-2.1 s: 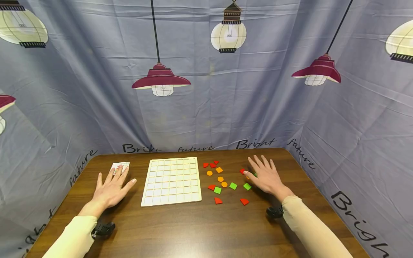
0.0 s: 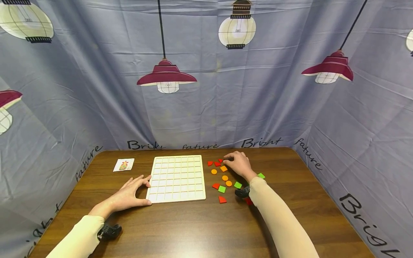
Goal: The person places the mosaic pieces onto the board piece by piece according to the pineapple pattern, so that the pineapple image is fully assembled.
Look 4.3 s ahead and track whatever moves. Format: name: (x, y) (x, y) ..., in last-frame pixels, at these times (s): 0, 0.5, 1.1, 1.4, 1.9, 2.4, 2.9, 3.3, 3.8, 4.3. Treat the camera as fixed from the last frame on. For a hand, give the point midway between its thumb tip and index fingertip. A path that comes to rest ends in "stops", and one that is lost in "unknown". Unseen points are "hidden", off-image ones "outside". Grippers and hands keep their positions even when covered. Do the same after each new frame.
red triangle tile: (221, 161) (221, 161) (227, 161) (229, 162) (229, 162) (229, 162) (229, 162) (221, 158) (193, 161) (180, 164)
right hand: (228, 160) (223, 161) (232, 162) (235, 162) (234, 163) (234, 163) (234, 163) (225, 160) (198, 162) (184, 166)

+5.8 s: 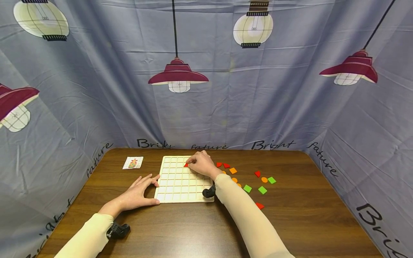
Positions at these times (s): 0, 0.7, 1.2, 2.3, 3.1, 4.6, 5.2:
orange square tile: (233, 171) (233, 171) (233, 171) (233, 171) (234, 172) (233, 171) (206, 167)
right hand: (191, 164) (208, 159) (229, 157) (238, 170) (239, 173) (239, 172) (212, 168)

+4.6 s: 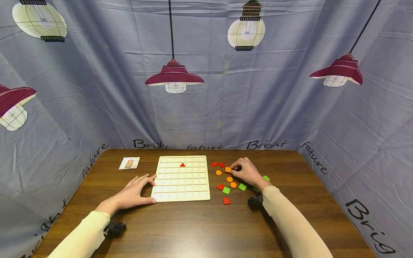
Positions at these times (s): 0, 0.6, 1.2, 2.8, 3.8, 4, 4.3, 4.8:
orange square tile: (228, 170) (201, 166) (185, 169) stops
right hand: (234, 171) (207, 167) (190, 169) (187, 170) (220, 162) (229, 162) (238, 166) (228, 166)

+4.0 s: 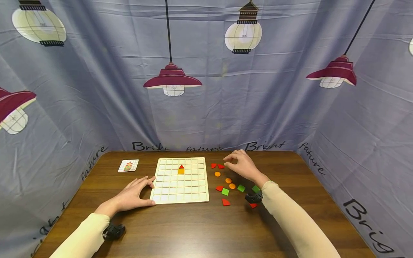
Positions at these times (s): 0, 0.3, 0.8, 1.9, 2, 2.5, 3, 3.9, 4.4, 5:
red quarter-circle tile: (221, 166) (221, 166) (221, 166) (225, 168) (226, 169) (226, 169) (226, 169) (201, 168) (187, 170) (188, 171)
right hand: (228, 163) (236, 167) (227, 167) (229, 168) (231, 168) (230, 171) (230, 171) (205, 170) (191, 171) (192, 171)

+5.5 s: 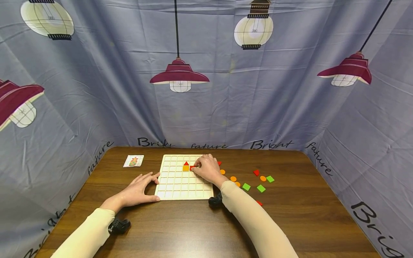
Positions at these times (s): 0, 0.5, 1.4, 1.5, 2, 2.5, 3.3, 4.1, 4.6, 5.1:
red quarter-circle tile: (219, 163) (219, 163) (218, 163) (218, 163) (221, 165) (222, 165) (221, 165) (195, 165) (181, 167) (180, 168)
right hand: (197, 169) (212, 161) (221, 164) (220, 164) (226, 165) (227, 167) (227, 167) (201, 167) (186, 169) (185, 170)

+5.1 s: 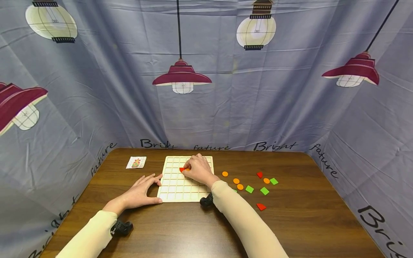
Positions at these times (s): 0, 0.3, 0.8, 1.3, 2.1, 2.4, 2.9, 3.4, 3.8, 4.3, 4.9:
orange round tile: (225, 173) (225, 173) (225, 173) (225, 173) (225, 173) (225, 173) (225, 174) (225, 174) (224, 174) (217, 170) (195, 173)
right hand: (187, 171) (186, 171) (187, 170) (191, 167) (227, 163) (230, 170) (229, 174) (228, 175) (228, 175) (222, 172) (199, 175)

